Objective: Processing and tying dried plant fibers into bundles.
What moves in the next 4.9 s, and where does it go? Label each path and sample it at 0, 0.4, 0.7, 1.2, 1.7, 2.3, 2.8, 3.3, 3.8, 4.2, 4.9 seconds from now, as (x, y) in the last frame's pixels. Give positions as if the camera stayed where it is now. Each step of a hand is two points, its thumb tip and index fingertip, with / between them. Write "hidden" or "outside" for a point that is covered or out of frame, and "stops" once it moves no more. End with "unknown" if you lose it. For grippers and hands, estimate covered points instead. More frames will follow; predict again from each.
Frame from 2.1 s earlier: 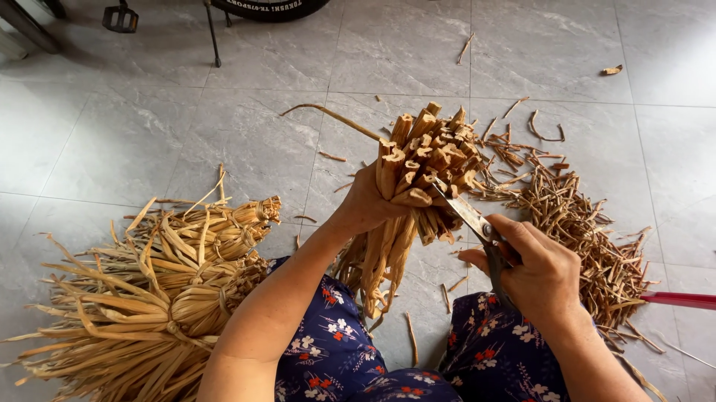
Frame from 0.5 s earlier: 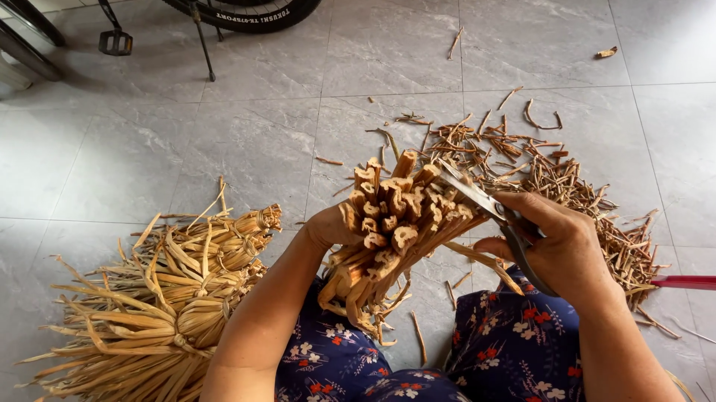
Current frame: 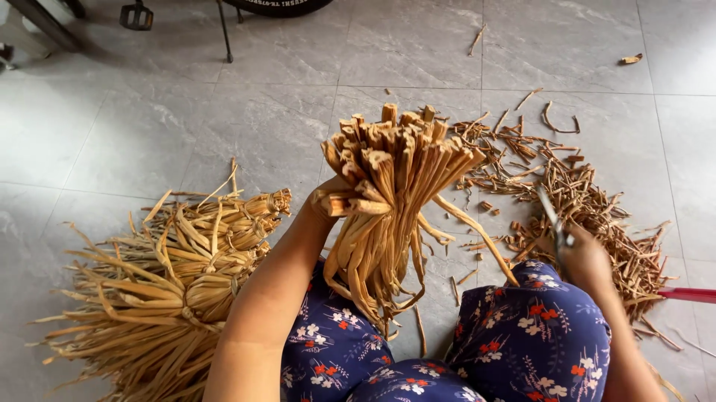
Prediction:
dark-handled scissors: (556, 229) hidden hidden hidden hidden hidden (508, 302) stops
trimmed bundle of dried stalks: (386, 201) (388, 190) (402, 201) (388, 203) (401, 207) (447, 244) (395, 248) (404, 237) (405, 241) (410, 245) (410, 246)
dried tying strand: (479, 231) (482, 214) (453, 192) (469, 221) (454, 253) (452, 134) (439, 154) (458, 197) (482, 196) (483, 202) (458, 225)
left hand: (378, 188)/(395, 176) (384, 189)/(391, 167) (399, 201)/(403, 180) (386, 206)/(397, 194) (405, 197)/(412, 176) (478, 240)/(475, 175) (436, 239)/(438, 182) (449, 207)/(451, 195) (469, 252)/(456, 202) (463, 237)/(456, 213) (469, 235)/(461, 223)
right hand: (550, 244)/(555, 241) (552, 226)/(550, 212) (454, 196)/(453, 182) (483, 163)/(483, 170) (445, 241)/(433, 220) (473, 298)/(463, 279) (446, 258)/(439, 252) (453, 230)/(449, 216) (469, 216)/(463, 212) (459, 238)/(454, 228) (484, 227)/(456, 203)

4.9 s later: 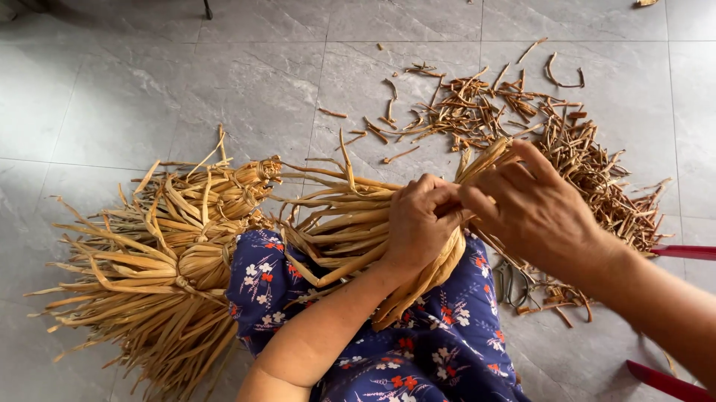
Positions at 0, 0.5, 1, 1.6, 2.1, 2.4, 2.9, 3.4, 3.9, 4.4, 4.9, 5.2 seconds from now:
trimmed bundle of dried stalks: (408, 223) (406, 223) (402, 226) (403, 223) (406, 224) (401, 226) (415, 228) (425, 234) (427, 239) (425, 242) (427, 248) (428, 237)
dried tying strand: (462, 201) (476, 207) (472, 202) (479, 206) hidden hidden hidden (474, 213) (477, 211) (472, 213) (467, 215) (448, 221)
left hand: (474, 211)/(465, 198) (475, 212)/(475, 202) (474, 211)/(474, 200) (474, 215)/(478, 202) (474, 216)/(474, 205) (476, 217)/(477, 205) (449, 206)/(461, 189) (465, 203)/(477, 196) (474, 208)/(466, 200) (461, 204)/(451, 199) (456, 209)/(457, 201) (471, 192)/(441, 175)
right hand: (491, 203)/(460, 178) (481, 216)/(475, 224) (475, 222)/(487, 192) (486, 226)/(506, 217) (472, 207)/(483, 196) (482, 224)/(505, 208) (462, 216)/(468, 205) (475, 208)/(488, 196) (482, 209)/(490, 200) (463, 228)/(471, 209) (483, 227)/(483, 206) (482, 286)/(488, 279)

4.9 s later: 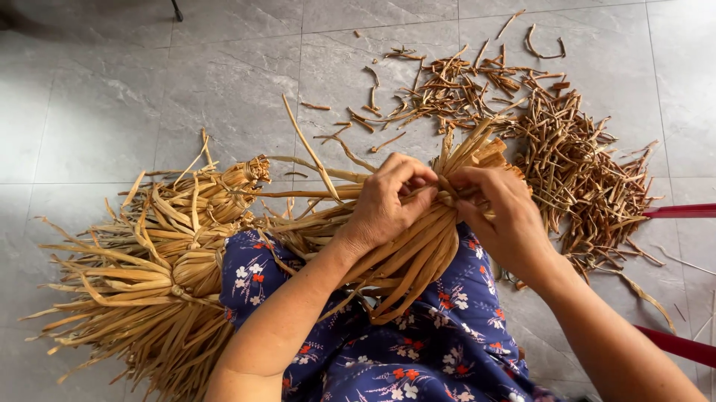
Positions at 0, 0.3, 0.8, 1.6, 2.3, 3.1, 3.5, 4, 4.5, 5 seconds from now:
trimmed bundle of dried stalks: (408, 232) (411, 221) (407, 180) (388, 216) (401, 223) (413, 220) (379, 269) (380, 272) (383, 279) (367, 275)
dried tying strand: (445, 195) (429, 203) hidden hidden hidden hidden (395, 281) hidden hidden hidden
dried tying strand: hidden hidden hidden hidden hidden hidden hidden (637, 162) (497, 141) (314, 244)
left hand: (434, 190)/(434, 181) (449, 170)/(419, 156) (404, 203)/(425, 102) (409, 233)/(402, 184) (406, 238)/(414, 183) (409, 252)/(405, 218) (362, 277)/(368, 228) (391, 298)/(394, 239) (398, 298)/(398, 231) (386, 299)/(364, 225)
right hand: (463, 206)/(459, 184) (471, 264)/(476, 255) (475, 235)/(477, 63) (363, 249)/(373, 190) (355, 275)/(344, 220) (371, 240)/(393, 220) (571, 167)/(583, 161) (629, 162)/(635, 158) (500, 138)/(507, 149) (397, 216)/(385, 212)

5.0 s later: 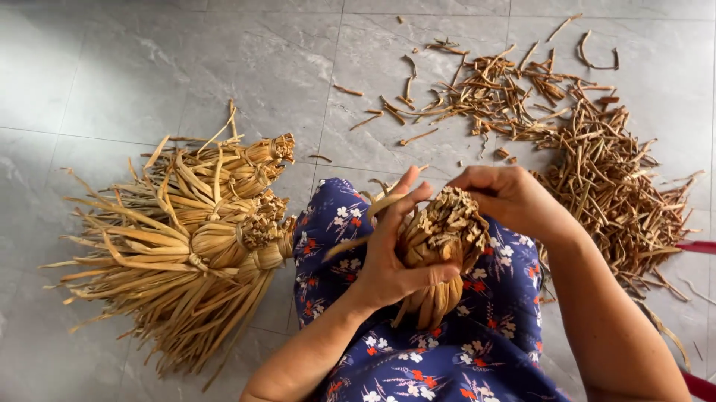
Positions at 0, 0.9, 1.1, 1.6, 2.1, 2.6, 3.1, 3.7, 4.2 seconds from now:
trimmed bundle of dried stalks: (436, 248) (422, 242) (425, 231) (437, 238) (437, 239) (434, 244) (438, 268) (437, 275) (439, 289)
dried tying strand: (375, 212) (449, 261) (438, 286) (460, 310) (414, 281) (434, 308) (356, 265) (355, 233) (413, 191)
left hand: (456, 274)/(438, 197) (417, 294)/(410, 305) (398, 279)/(380, 283) (433, 293)/(451, 269) (435, 274)/(430, 265) (435, 296)/(444, 288) (370, 281)/(384, 293) (358, 253)/(373, 271) (421, 219)/(437, 235)
right hand: (461, 193)/(448, 188) (457, 302)/(432, 275) (444, 276)/(427, 252) (439, 296)/(440, 287) (472, 279)/(474, 262) (505, 276)/(493, 277) (516, 264)/(506, 270) (532, 297)/(516, 307) (511, 256)/(500, 264)

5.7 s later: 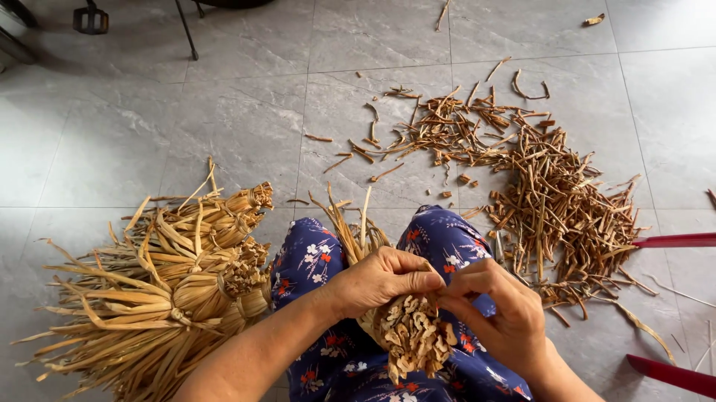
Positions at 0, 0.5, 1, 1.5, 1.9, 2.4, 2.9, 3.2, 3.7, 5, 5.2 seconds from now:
dark-handled scissors: (500, 251) (500, 251) (500, 251) (500, 251) (500, 251) (500, 251) (500, 251) (500, 251) (511, 279) hidden hidden
trimmed bundle of dried stalks: (397, 313) (391, 323) (396, 330) (393, 330) (390, 334) (387, 331) (366, 337) (350, 344) (197, 184) (271, 259) (271, 259)
dried tying strand: hidden hidden hidden hidden hidden hidden (410, 305) (416, 327) (211, 186) hidden hidden
dried tying strand: (431, 296) (442, 321) (450, 322) (447, 320) (442, 305) (436, 291) (408, 332) (392, 351) (128, 161) hidden hidden
left hand: (436, 281)/(443, 289) (427, 298)/(430, 290) (433, 304)/(451, 299) (438, 301)/(439, 289) (432, 300)/(428, 286) (420, 286)/(422, 276) (376, 339)/(384, 328) (384, 356)/(410, 312) (205, 198)/(182, 155) unknown
right hand: (442, 301)/(458, 286) (473, 271)/(461, 273) (441, 307)/(429, 299) (438, 309)/(428, 301) (448, 294)/(442, 279) (450, 309)/(455, 296) (454, 355)/(451, 348) (524, 267)/(521, 265) (509, 300)/(508, 292) (509, 308)/(521, 300) (509, 313)/(522, 304)

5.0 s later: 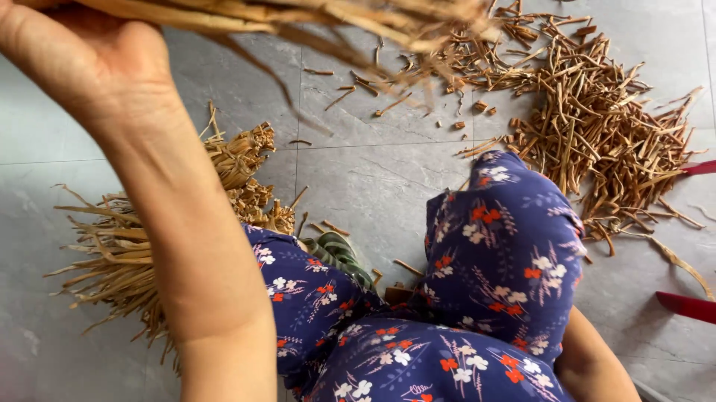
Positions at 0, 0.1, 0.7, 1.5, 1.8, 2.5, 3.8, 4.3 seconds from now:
dark-handled scissors: hidden hidden hidden hidden (535, 201) (463, 151) (543, 188) (471, 184)
long untrimmed bundle of dried stalks: hidden (214, 15) (401, 101) (418, 79) (419, 91) stops
right hand: (538, 258)/(553, 249) (538, 263)/(554, 254) (551, 278)/(570, 266) unknown

